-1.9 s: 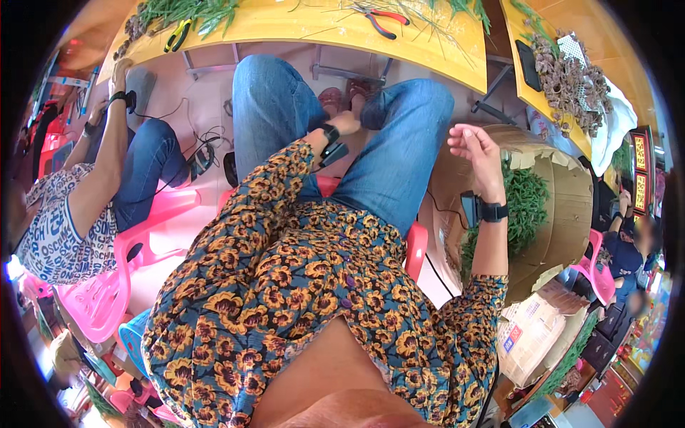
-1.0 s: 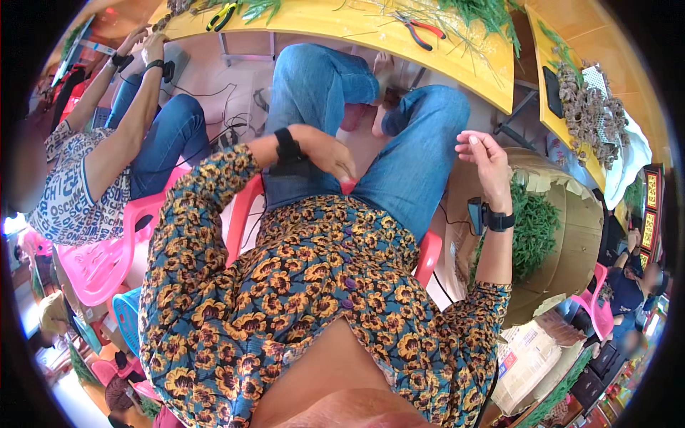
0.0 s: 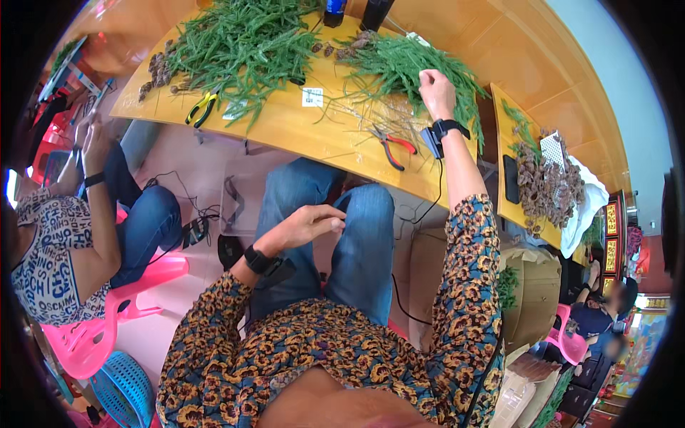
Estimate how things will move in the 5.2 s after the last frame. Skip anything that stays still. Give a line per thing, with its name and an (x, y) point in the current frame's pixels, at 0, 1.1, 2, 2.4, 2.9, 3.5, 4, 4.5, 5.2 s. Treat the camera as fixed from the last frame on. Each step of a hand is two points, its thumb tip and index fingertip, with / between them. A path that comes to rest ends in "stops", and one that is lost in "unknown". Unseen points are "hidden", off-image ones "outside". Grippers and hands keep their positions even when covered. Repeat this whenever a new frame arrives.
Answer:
bunch of green conifer sprigs: hidden hidden hidden hidden (466, 73) (350, 110) (312, 59) (388, 78) (422, 85)
left hand: (340, 232)/(347, 228) (365, 169)/(383, 170) (338, 225)/(343, 214) (343, 200)/(348, 192) (391, 176)/(395, 168) (366, 104)/(372, 103) (299, 54)/(306, 61) (353, 55)/(363, 59) (416, 118)/(394, 96)
right hand: (422, 83)/(425, 84) (388, 225)/(389, 221) (393, 93)/(387, 90) (414, 69)/(412, 63) (492, 62)/(482, 53) (398, 128)/(397, 114) (436, 106)/(442, 97) (437, 96)/(419, 83) (469, 105)/(453, 94)

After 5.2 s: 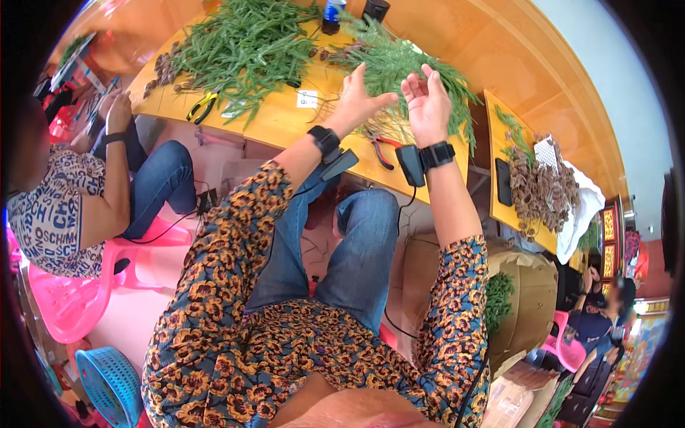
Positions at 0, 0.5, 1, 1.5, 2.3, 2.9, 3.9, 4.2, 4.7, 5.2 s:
green conifer sprig: hidden hidden (345, 77) (365, 77) (370, 73) (364, 60) (421, 109) (436, 122) (437, 128) (428, 128)
bunch of green conifer sprigs: (387, 59) (413, 64) (413, 64) hidden hidden hidden hidden hidden hidden hidden
left hand: (391, 97)/(372, 81) (379, 83)/(371, 87) (357, 56)/(345, 51) (371, 78)/(372, 76) (371, 78)/(363, 75) (369, 69)/(355, 52) (415, 117)/(422, 103) (430, 125)/(434, 114) (425, 127)/(430, 114) (415, 128)/(423, 108)
right hand: (439, 82)/(425, 75) (466, 77)/(454, 73) (497, 92)/(481, 87) (432, 129)/(420, 123) (450, 111)/(446, 102) (444, 85)/(458, 72) (442, 91)/(439, 84) (450, 101)/(447, 94) (449, 108)/(446, 105) (442, 106)/(437, 102)

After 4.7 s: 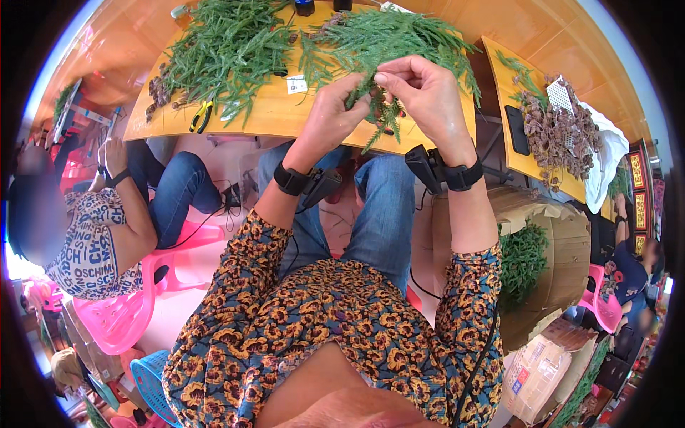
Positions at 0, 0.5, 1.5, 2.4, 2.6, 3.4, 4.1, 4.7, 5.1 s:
green conifer sprig: (380, 107) (368, 110) (350, 116) (359, 121) (358, 124) (362, 130) (363, 146) (365, 142) (369, 149)
left hand: (370, 107)/(374, 92) (356, 113)/(363, 90) (348, 97)/(361, 95) (354, 97)/(361, 100) (353, 97)/(362, 100) (358, 111)/(361, 115) (363, 135)/(367, 134) (375, 126)/(377, 125) (382, 128)/(382, 128)
right hand: (381, 86)/(381, 82) (376, 85)/(373, 81) (362, 99)/(360, 94) (366, 102)/(371, 103) (365, 103)/(369, 107) (377, 119)/(372, 111) (388, 126)/(375, 134) (375, 137)/(381, 144) (387, 140)/(388, 148)

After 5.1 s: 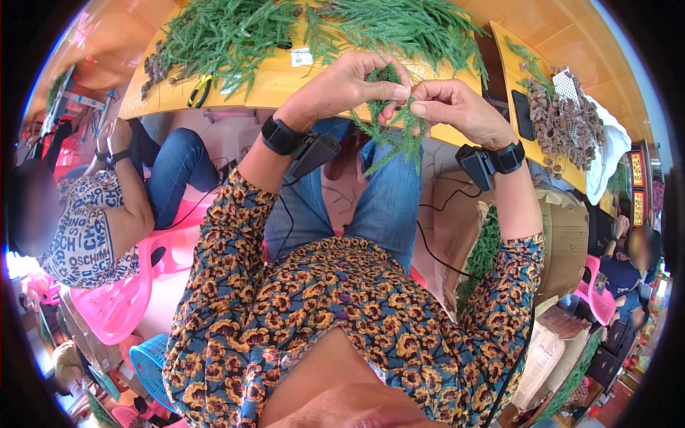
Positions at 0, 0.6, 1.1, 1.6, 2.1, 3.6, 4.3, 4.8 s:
green conifer sprig: (393, 121) (399, 91) (409, 84) (409, 86) (402, 87) (385, 105) (366, 116) (381, 104)
left hand: (410, 100)/(408, 100) (411, 76)/(411, 75) (410, 64)/(411, 64) (408, 61)/(407, 58) (404, 69)/(406, 68) (393, 74)/(395, 77) (385, 91)/(384, 89) (402, 79)/(399, 78)
right hand: (413, 113)/(412, 122) (423, 84)/(419, 89) (435, 68)/(441, 70) (432, 69)/(437, 78) (427, 69)/(432, 69) (433, 90)/(395, 108) (396, 123)/(399, 131) (415, 104)/(427, 115)

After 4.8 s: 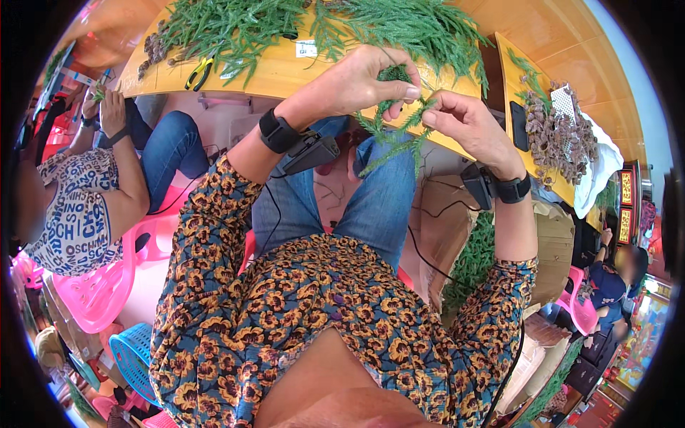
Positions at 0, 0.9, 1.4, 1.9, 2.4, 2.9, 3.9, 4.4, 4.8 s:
red-handled pliers: hidden hidden hidden hidden hidden hidden (385, 77) (409, 96) (397, 110)
green conifer sprig: (396, 120) (403, 111) (391, 116) (399, 117) (400, 125) (395, 109) (321, 111) (338, 109) (323, 126)
left hand: (419, 102)/(416, 99) (418, 94)/(414, 95) (414, 95)/(411, 97) (422, 101)/(417, 102) (413, 102)/(414, 101) (400, 92)/(402, 87) (334, 92)/(334, 91) (356, 89)/(361, 83) (344, 104)/(354, 93)
right hand: (426, 124)/(434, 134) (429, 105)/(433, 100) (431, 114)/(422, 120) (428, 123)/(431, 128) (432, 124)/(428, 129) (424, 111)/(418, 114) (392, 95)/(403, 80) (416, 119)/(412, 109) (408, 134)/(404, 118)

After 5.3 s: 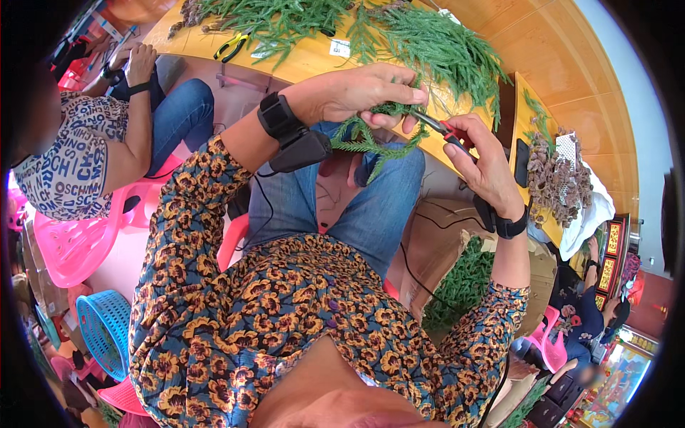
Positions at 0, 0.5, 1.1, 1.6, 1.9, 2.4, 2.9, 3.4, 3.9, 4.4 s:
red-handled pliers: (446, 133) (453, 138) (439, 141) (456, 137) (452, 150) (438, 144) (471, 126) (470, 117) (465, 122) (449, 123)
green conifer sprig: (385, 129) (387, 135) (383, 140) (385, 135) (388, 138) (388, 140) (418, 110) (434, 109) (429, 102) (421, 104)
left hand: (428, 104)/(422, 115) (437, 109)/(430, 123) (441, 130)/(431, 136) (441, 120)/(430, 128) (449, 125)/(434, 130) (447, 127)/(433, 131) (405, 45)/(444, 75) (440, 108)/(461, 115) (450, 119)/(450, 125) (438, 121)/(438, 123)
right hand: (449, 155)/(449, 136) (456, 162)/(457, 143) (444, 162)/(447, 137) (458, 162)/(459, 145) (456, 172)/(456, 154) (440, 169)/(446, 143) (468, 147)/(473, 133) (469, 140)/(468, 129) (460, 142)/(473, 123) (445, 137)/(457, 124)

